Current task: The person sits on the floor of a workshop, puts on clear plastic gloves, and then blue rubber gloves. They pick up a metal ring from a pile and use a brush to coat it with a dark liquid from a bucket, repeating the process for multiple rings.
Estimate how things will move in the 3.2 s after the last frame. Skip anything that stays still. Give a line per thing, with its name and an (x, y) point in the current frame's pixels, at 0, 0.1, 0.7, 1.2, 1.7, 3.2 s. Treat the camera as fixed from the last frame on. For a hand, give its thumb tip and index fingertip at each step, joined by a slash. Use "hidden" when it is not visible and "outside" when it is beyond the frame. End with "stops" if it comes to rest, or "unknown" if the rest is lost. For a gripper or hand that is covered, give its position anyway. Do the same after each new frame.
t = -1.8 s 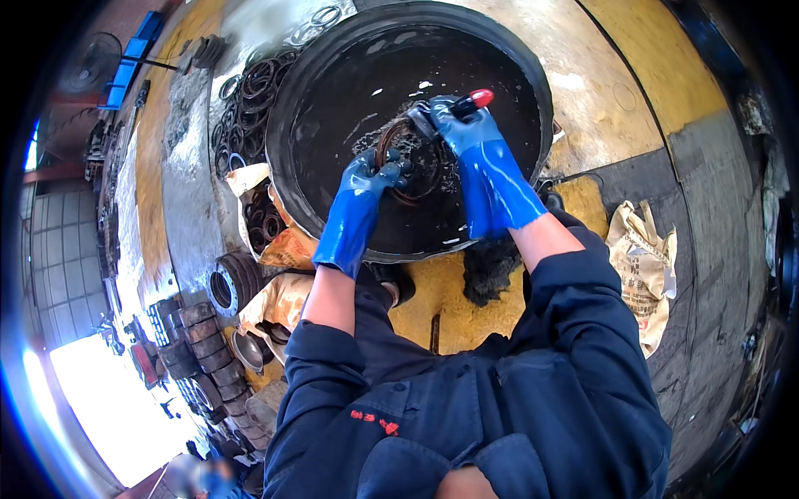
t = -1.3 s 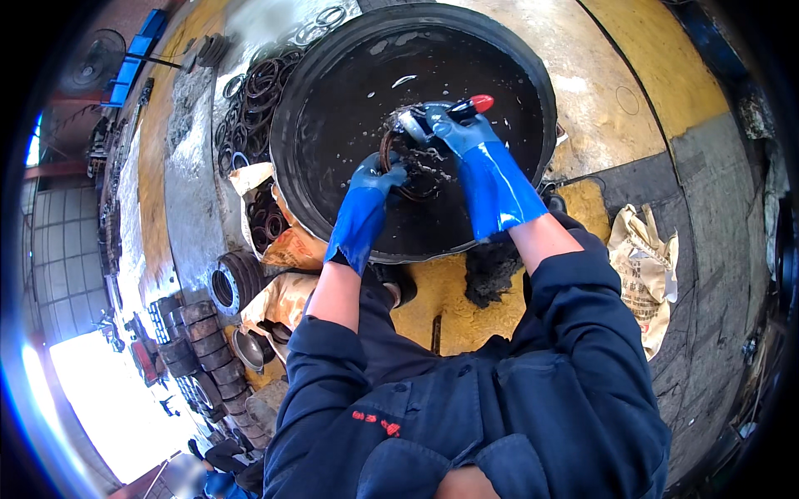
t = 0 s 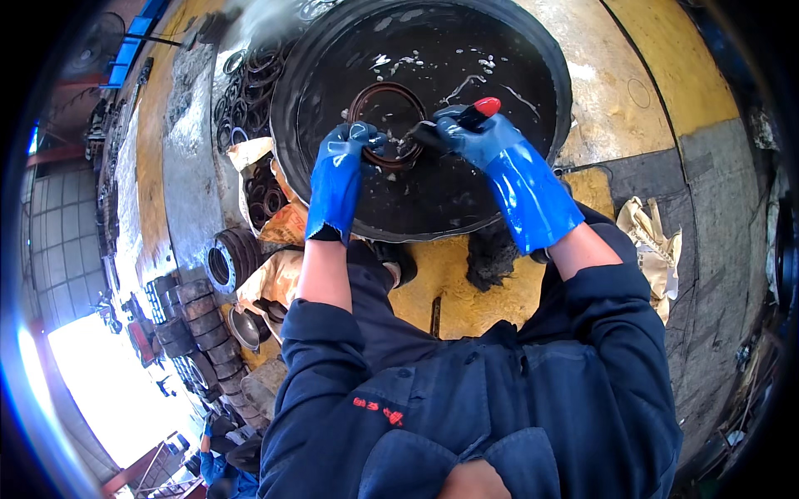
black paintbrush with red tip: (454, 124) (441, 134) (482, 110) (471, 112) (451, 122) (447, 137)
rusty metal ring: (388, 124) (393, 120) (397, 134) (402, 123) (413, 127) (424, 122)
left hand: (362, 128)/(375, 132) (369, 128)/(381, 133) (371, 130)/(383, 135) (387, 128)/(393, 134) (396, 130)/(395, 133) (400, 126)/(393, 117)
right hand: (436, 127)/(435, 122) (425, 133)/(417, 132) (468, 111)/(469, 111) (458, 106)/(461, 111) (439, 117)/(437, 101) (440, 115)/(433, 123)

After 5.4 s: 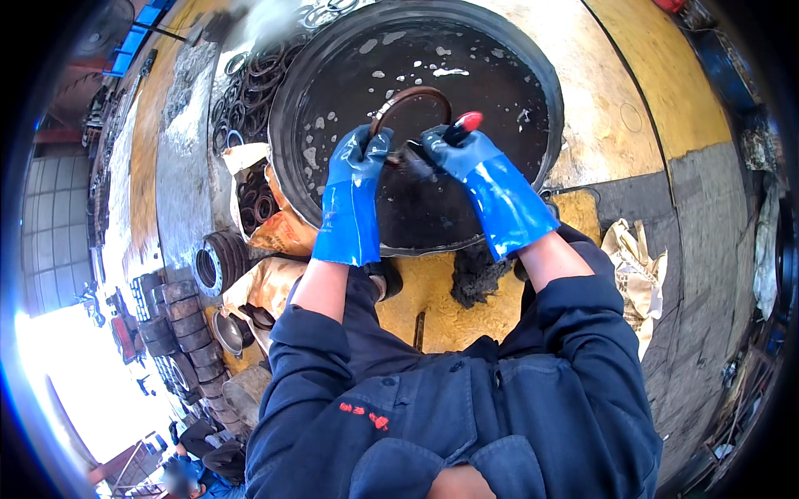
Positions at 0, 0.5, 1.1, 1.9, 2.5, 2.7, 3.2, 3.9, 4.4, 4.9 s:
black paintbrush with red tip: (443, 141) (467, 129) (453, 134) (465, 127) (484, 113) (457, 137) (442, 146) (470, 128) (436, 162) (475, 113)
rusty metal ring: (412, 126) (383, 129) (386, 131) (398, 135) (430, 164) (411, 153) (408, 158) (411, 159) (395, 156) (405, 148)
left hand: (384, 134)/(382, 132) (363, 138)/(365, 138) (357, 135)/(367, 138) (379, 135)/(380, 138) (397, 158)/(406, 143) (391, 150)/(380, 134) (388, 150)/(394, 147) (393, 154)/(401, 151) (377, 156)/(390, 152) (379, 147)/(389, 144)
right hand: (428, 142)/(428, 139) (448, 129)/(458, 122) (436, 131)/(439, 122) (450, 124)/(453, 124) (463, 121)/(462, 118) (436, 143)/(435, 140) (438, 148)/(442, 147) (459, 127)/(462, 130) (421, 165)/(421, 168) (473, 107)/(471, 110)

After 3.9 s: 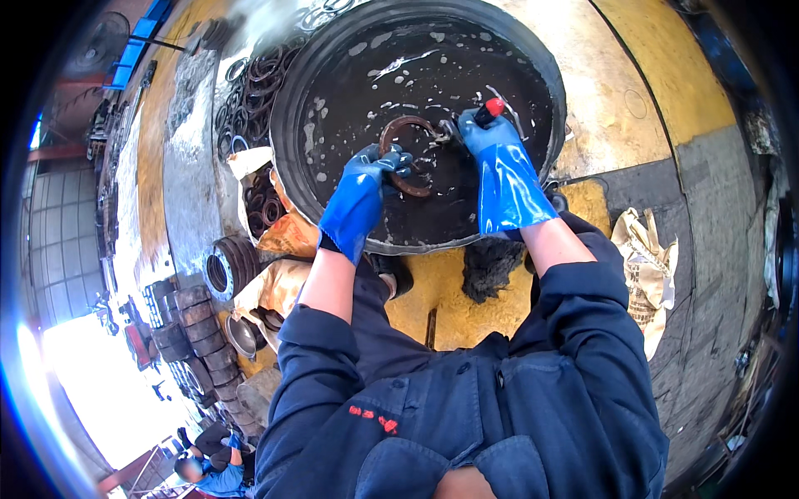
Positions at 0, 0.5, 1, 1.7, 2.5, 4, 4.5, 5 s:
black paintbrush with red tip: (472, 122) (439, 159) (476, 107) (442, 146) (464, 137) (444, 144) (451, 132) (458, 120)
rusty metal ring: (413, 156) (397, 154) (407, 146) (404, 139) (389, 108) (414, 118) (404, 118) (380, 117)
left hand: (395, 152)/(403, 149) (379, 155)/(392, 151) (379, 146)/(390, 143) (394, 142)/(390, 137) (361, 126)/(369, 117) (393, 132)/(393, 127) (384, 132)/(383, 130) (366, 137)/(372, 130)
right hand: (461, 121)/(464, 125) (424, 162)/(424, 165) (473, 101)/(472, 104) (438, 137)/(427, 118) (449, 122)/(455, 135) (441, 125)/(439, 130) (438, 127)/(443, 112) (447, 117)/(445, 112)

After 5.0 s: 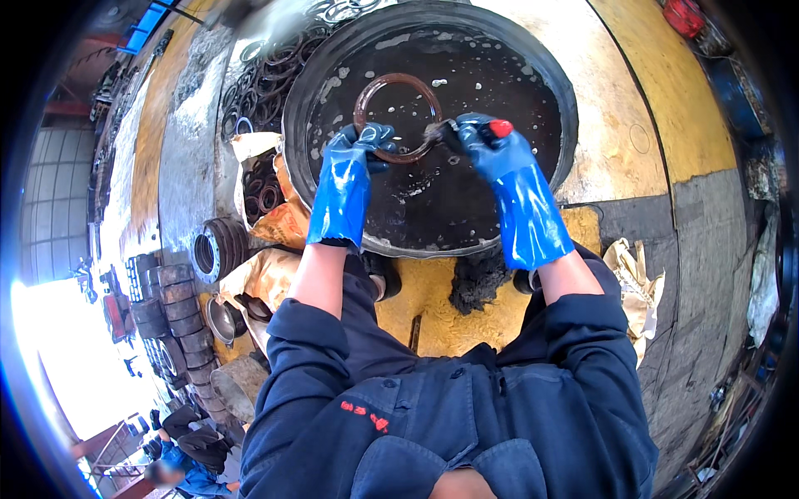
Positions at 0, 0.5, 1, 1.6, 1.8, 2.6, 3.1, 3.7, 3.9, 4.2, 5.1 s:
black paintbrush with red tip: (472, 132) (478, 120) (505, 126) (488, 136) (479, 147) (477, 153) (488, 159) (525, 134) (529, 134) (551, 133) (575, 133)
rusty metal ring: (397, 119) (411, 132) (410, 104) (208, 262) (248, 329) (271, 316) hidden hidden hidden hidden hidden
left hand: (382, 136)/(387, 131) (398, 142)/(392, 129) (402, 133)/(409, 130) (239, 275)/(245, 266) (249, 336)/(254, 332) (284, 317)/(281, 307) (273, 311)/(270, 309) (300, 160)/(299, 140) (360, 122)/(344, 109) (362, 101)/(359, 111) (427, 79)/(416, 87)
right hand: (462, 129)/(460, 123) (500, 106)/(496, 105) (519, 111)/(514, 113) (489, 127)/(482, 127) (482, 134)/(476, 132) (481, 144)/(478, 144) (482, 138)/(480, 138) (528, 109)/(523, 106) (542, 116)/(537, 112) (557, 118)/(550, 113) (582, 125)/(576, 119)

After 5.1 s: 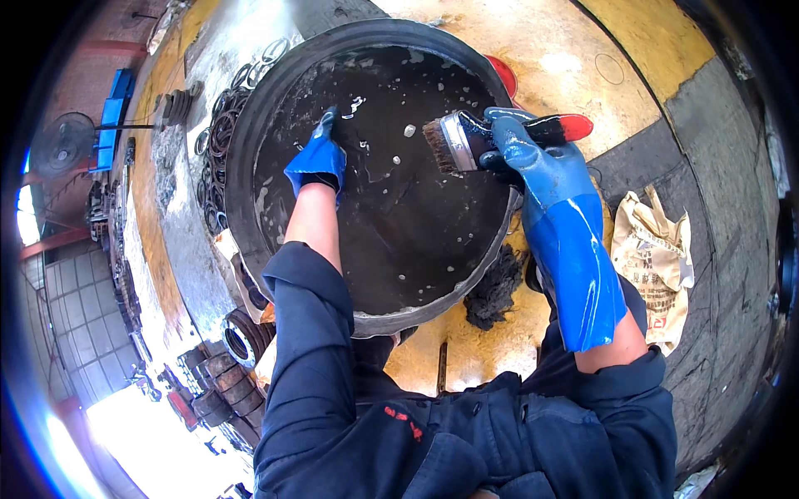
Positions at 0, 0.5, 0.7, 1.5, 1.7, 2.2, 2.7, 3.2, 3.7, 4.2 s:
black paintbrush with red tip: (502, 137) (521, 144) (506, 149) (530, 133) (534, 126) (527, 127) (445, 158) (432, 176) (435, 191) (427, 178)
bunch of dark metal rings: hidden hidden hidden (407, 99) (409, 100) (380, 159) (359, 234) (356, 249) stops
dark brown metal ring: hidden hidden hidden hidden hidden hidden hidden hidden (361, 210) (338, 236)
left hand: (344, 125)/(342, 134) (343, 99)/(351, 100) (339, 100)/(346, 105) (364, 126)/(386, 104) (371, 126)/(388, 103) (356, 181)/(361, 165) (334, 235)/(344, 236) (326, 247)/(321, 245) (333, 205)/(328, 194) (320, 239)/(325, 226)
right hand: (506, 125)/(499, 115) (526, 141)/(517, 132) (521, 149)/(511, 140) (526, 142)/(515, 137) (530, 131)/(519, 128) (521, 117)/(510, 113) (433, 171)/(439, 164) (423, 190)/(430, 171) (430, 207)/(439, 187) (413, 190)/(428, 180)

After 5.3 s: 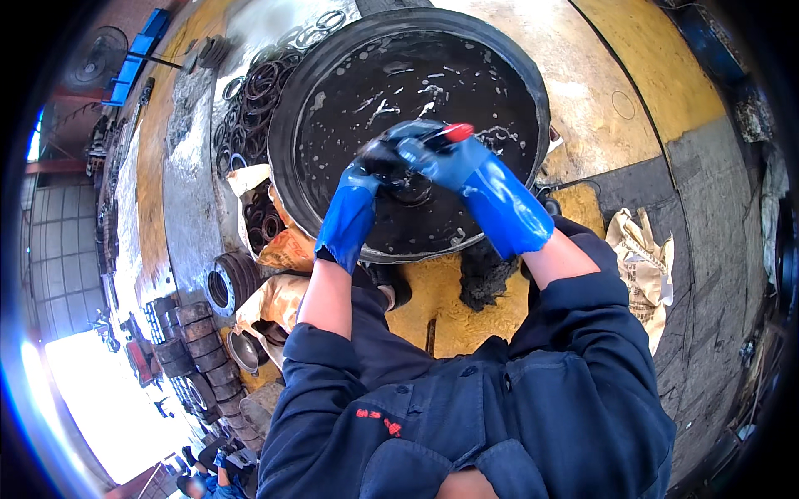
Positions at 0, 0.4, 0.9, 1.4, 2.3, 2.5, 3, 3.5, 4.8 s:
black paintbrush with red tip: (422, 145) (467, 132) (442, 145) (443, 182) (438, 156) (450, 139) (444, 131) (434, 157) (439, 153)
dark brown metal ring: (402, 172) (412, 162) (406, 182) (414, 175) (382, 155) (383, 163) (391, 161) (390, 162) (402, 157)
left hand: (391, 169)/(396, 151) (402, 165)/(402, 151) (394, 170)/(408, 164) (393, 163)/(403, 157) (350, 154)/(356, 144) (352, 151)/(358, 149) (364, 154)/(367, 144) (370, 157)/(371, 148) (382, 155)/(380, 145)
right hand: (404, 143)/(397, 135) (457, 116)/(456, 120) (434, 137)/(438, 146) (428, 181)/(425, 187) (423, 163)/(424, 156) (443, 138)/(442, 130) (430, 132)/(427, 122) (419, 161)/(417, 151) (430, 162)/(430, 145)

